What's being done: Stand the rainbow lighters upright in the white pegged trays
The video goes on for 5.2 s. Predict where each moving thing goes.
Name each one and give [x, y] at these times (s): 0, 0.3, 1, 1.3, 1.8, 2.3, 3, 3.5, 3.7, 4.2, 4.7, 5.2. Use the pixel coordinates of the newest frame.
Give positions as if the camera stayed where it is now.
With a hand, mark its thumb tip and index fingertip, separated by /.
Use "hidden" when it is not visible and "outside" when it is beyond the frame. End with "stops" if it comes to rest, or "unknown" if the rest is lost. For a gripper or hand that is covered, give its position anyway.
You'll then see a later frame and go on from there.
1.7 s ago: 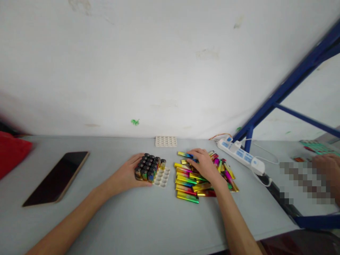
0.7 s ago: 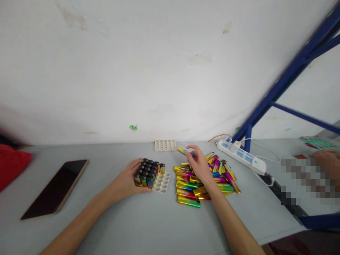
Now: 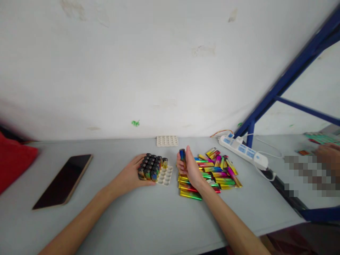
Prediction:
blue and gold lighter: [183, 157] [179, 158] [170, 162] [167, 164] [164, 166] [164, 166] [164, 166] [164, 166] [164, 167] [165, 166] hidden hidden
blue and gold lighter: hidden hidden hidden hidden hidden [189, 159] [183, 156] [184, 157] [185, 161] [178, 159] [168, 170] [164, 170]

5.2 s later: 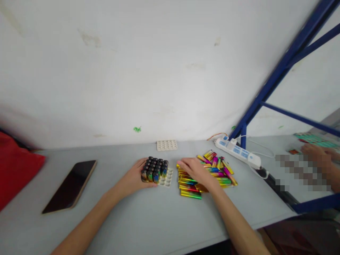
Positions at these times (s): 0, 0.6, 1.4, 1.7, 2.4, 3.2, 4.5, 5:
white pegged tray of upright lighters: [157, 173] [156, 171] [156, 172] [156, 172] [157, 172] [157, 171] [154, 165] [154, 165]
gold lighter: hidden [181, 169] [185, 155] [185, 156] [182, 158] [167, 176] hidden hidden
green and gold lighter: hidden hidden hidden hidden hidden hidden [201, 171] [186, 159]
left hand: [154, 184]/[154, 163] [153, 184]/[152, 163] [154, 184]/[153, 162] [155, 185]/[154, 163] [155, 185]/[154, 162] [156, 185]/[155, 162] [155, 174]/[151, 163] [156, 175]/[151, 162]
right hand: [175, 164]/[179, 171] [185, 169]/[186, 169] [186, 150]/[187, 153] [186, 147]/[183, 151] [174, 156]/[180, 165] [163, 179]/[166, 180] [196, 177]/[195, 175] [183, 154]/[188, 157]

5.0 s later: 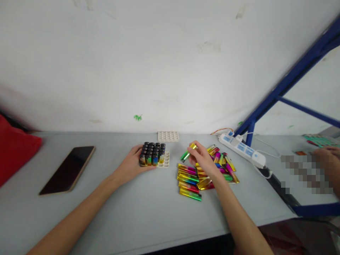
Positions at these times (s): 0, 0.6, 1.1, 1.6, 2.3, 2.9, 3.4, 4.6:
white pegged tray of upright lighters: [154, 155] [156, 155] [156, 156] [156, 155] [156, 156] [156, 155] [155, 155] [156, 162]
green and gold lighter: [188, 153] [179, 153] [179, 157] [180, 156] [172, 158] [167, 160] hidden hidden
gold lighter: hidden hidden hidden hidden hidden hidden [206, 148] [184, 147]
left hand: [155, 166]/[151, 152] [156, 167]/[153, 150] [157, 166]/[153, 152] [156, 166]/[152, 151] [156, 166]/[153, 151] [156, 166]/[153, 150] [154, 165]/[153, 153] [152, 174]/[153, 154]
right hand: [185, 147]/[190, 151] [173, 152]/[173, 154] [171, 153]/[177, 164] [172, 152]/[179, 163] [169, 156]/[173, 163] [162, 164]/[164, 162] [201, 144]/[199, 146] [181, 143]/[180, 153]

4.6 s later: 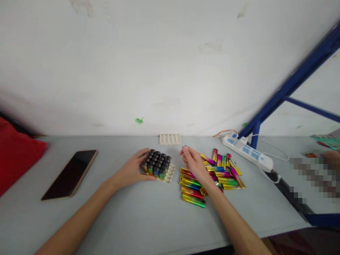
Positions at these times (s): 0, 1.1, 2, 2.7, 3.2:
gold lighter: [186, 150] hidden [178, 160] [173, 162] [173, 161]

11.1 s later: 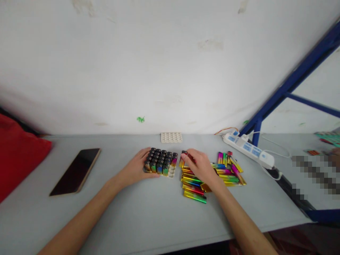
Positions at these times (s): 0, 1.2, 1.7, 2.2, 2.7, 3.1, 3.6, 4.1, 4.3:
red and gold lighter: [184, 157] [172, 165] [173, 165] [173, 165] [172, 165] [172, 166] [174, 164] hidden hidden
red and gold lighter: hidden [200, 161] [201, 151] [197, 150] [191, 158] [192, 157] [186, 160] [176, 166] [175, 166]
right hand: [182, 154]/[187, 163] [202, 162]/[203, 161] [202, 153]/[198, 151] [191, 149]/[193, 154] [184, 156]/[192, 163] [184, 155]/[191, 162] [178, 160]/[190, 169] [171, 170]/[178, 172] [172, 168]/[178, 170]

